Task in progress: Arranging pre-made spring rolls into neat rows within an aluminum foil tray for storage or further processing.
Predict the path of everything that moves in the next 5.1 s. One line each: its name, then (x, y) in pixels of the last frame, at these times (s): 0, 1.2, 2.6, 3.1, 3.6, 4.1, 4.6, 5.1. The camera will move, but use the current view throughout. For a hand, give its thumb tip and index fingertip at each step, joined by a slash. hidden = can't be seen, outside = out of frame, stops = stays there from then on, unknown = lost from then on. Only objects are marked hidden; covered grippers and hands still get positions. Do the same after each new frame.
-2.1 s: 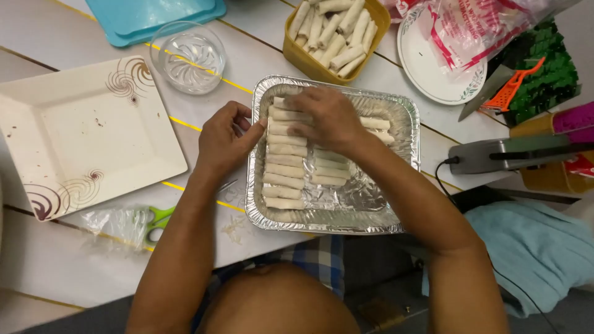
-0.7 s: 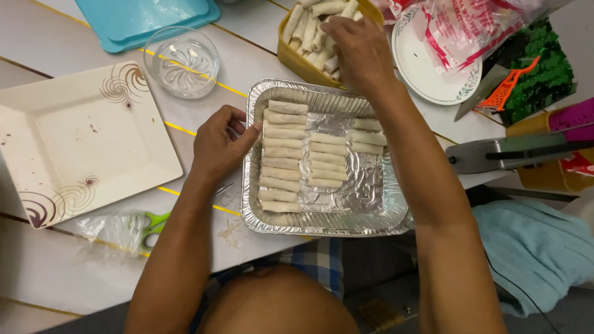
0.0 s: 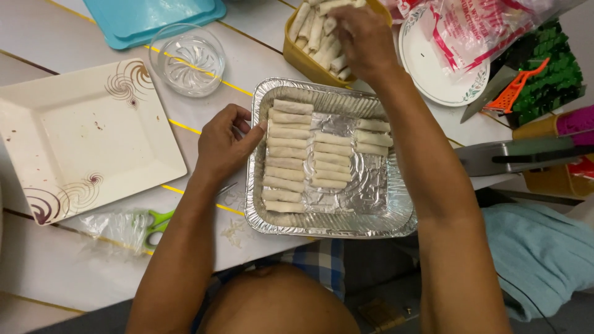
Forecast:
cream spring roll: (330, 24) (323, 106) (289, 127) (368, 134) (375, 150) (375, 161) (377, 165) (377, 166)
right hand: (342, 28)/(331, 13) (326, 110)/(321, 97) (300, 133)/(303, 122) (381, 139)/(382, 132) (391, 157)/(394, 152) (380, 167)/(389, 155) (394, 178)/(413, 150) (375, 175)/(396, 158)

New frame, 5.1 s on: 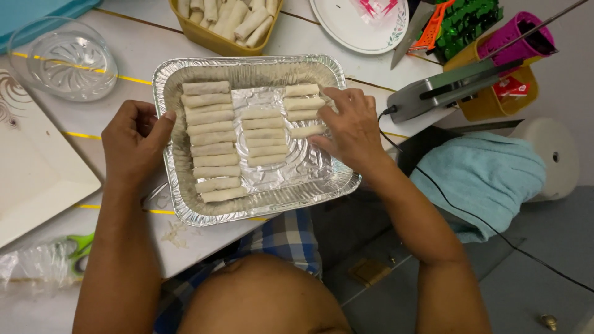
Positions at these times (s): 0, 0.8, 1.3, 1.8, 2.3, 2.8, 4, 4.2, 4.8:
cream spring roll: (308, 131) (306, 123) (304, 124) (303, 127) (301, 128) (301, 131) (204, 108) stops
right hand: (311, 140)/(325, 118) (313, 138)/(330, 110) (310, 133)/(317, 121) (309, 133)/(312, 127) (308, 131)/(309, 127) (307, 138)/(307, 129) (202, 119)/(202, 93) (244, 60)/(240, 46) (291, 25)/(279, 6)

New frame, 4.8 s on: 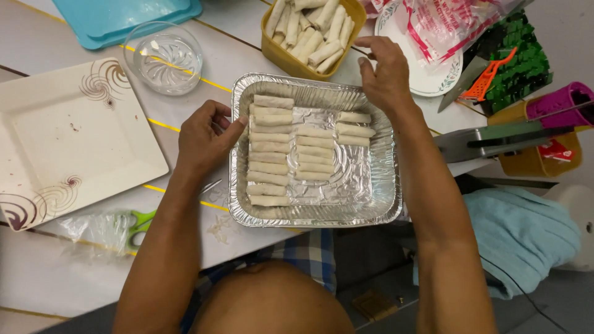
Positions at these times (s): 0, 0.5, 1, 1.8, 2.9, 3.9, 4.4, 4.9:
grayish white spring roll: (330, 61) (326, 62) (320, 56) (274, 128) stops
right hand: (362, 59)/(356, 42) (324, 51)/(315, 44) (325, 57)/(321, 46) (274, 134)/(276, 122) (280, 138)/(282, 119) (313, 0)/outside unknown

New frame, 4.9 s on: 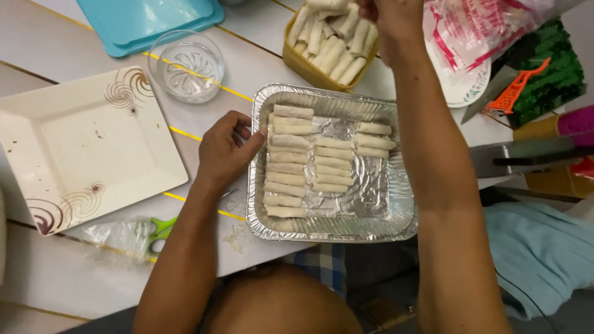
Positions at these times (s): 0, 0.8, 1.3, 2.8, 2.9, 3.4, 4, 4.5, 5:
cream spring roll: hidden (340, 147) (341, 156) (339, 159) stops

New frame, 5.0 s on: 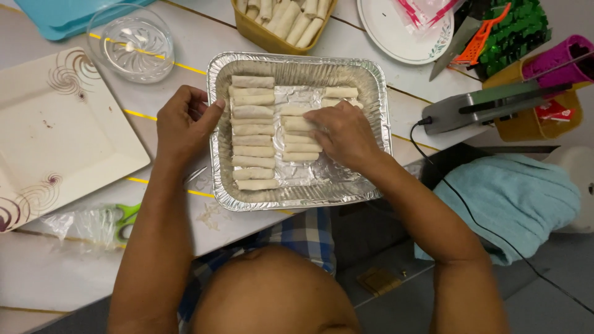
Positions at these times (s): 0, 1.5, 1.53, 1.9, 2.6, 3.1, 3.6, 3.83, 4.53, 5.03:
cream spring roll: (301, 123) (293, 121) (293, 121) (293, 121) (249, 124) (283, 110) (302, 130) stops
right hand: (314, 133)/(306, 119) (282, 129)/(278, 101) (286, 125)/(281, 98) (286, 112)/(283, 90) (255, 131)/(255, 121) (288, 115)/(287, 105) (310, 138)/(308, 125) (306, 136)/(305, 124) unknown

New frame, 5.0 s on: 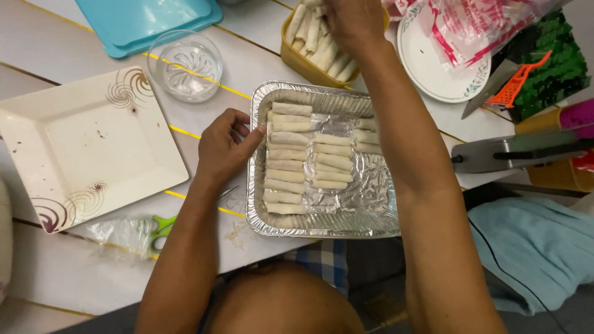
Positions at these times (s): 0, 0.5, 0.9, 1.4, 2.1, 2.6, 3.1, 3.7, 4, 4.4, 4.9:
cream spring roll: (316, 5) (332, 24) (333, 141) (336, 151) stops
cream spring roll: hidden hidden hidden hidden hidden hidden hidden (321, 11) (333, 22) (344, 110) (334, 139)
right hand: (330, 7)/(334, 1) (340, 34)/(345, 32) (344, 152)/(343, 139) (343, 151)/(338, 145) (354, 135)/(344, 132) (370, 93)/(368, 75) (346, 27)/(353, 13) (330, 13)/(333, 13) (338, 17)/(339, 14) (350, 125)/(343, 108) (336, 143)/(330, 133)

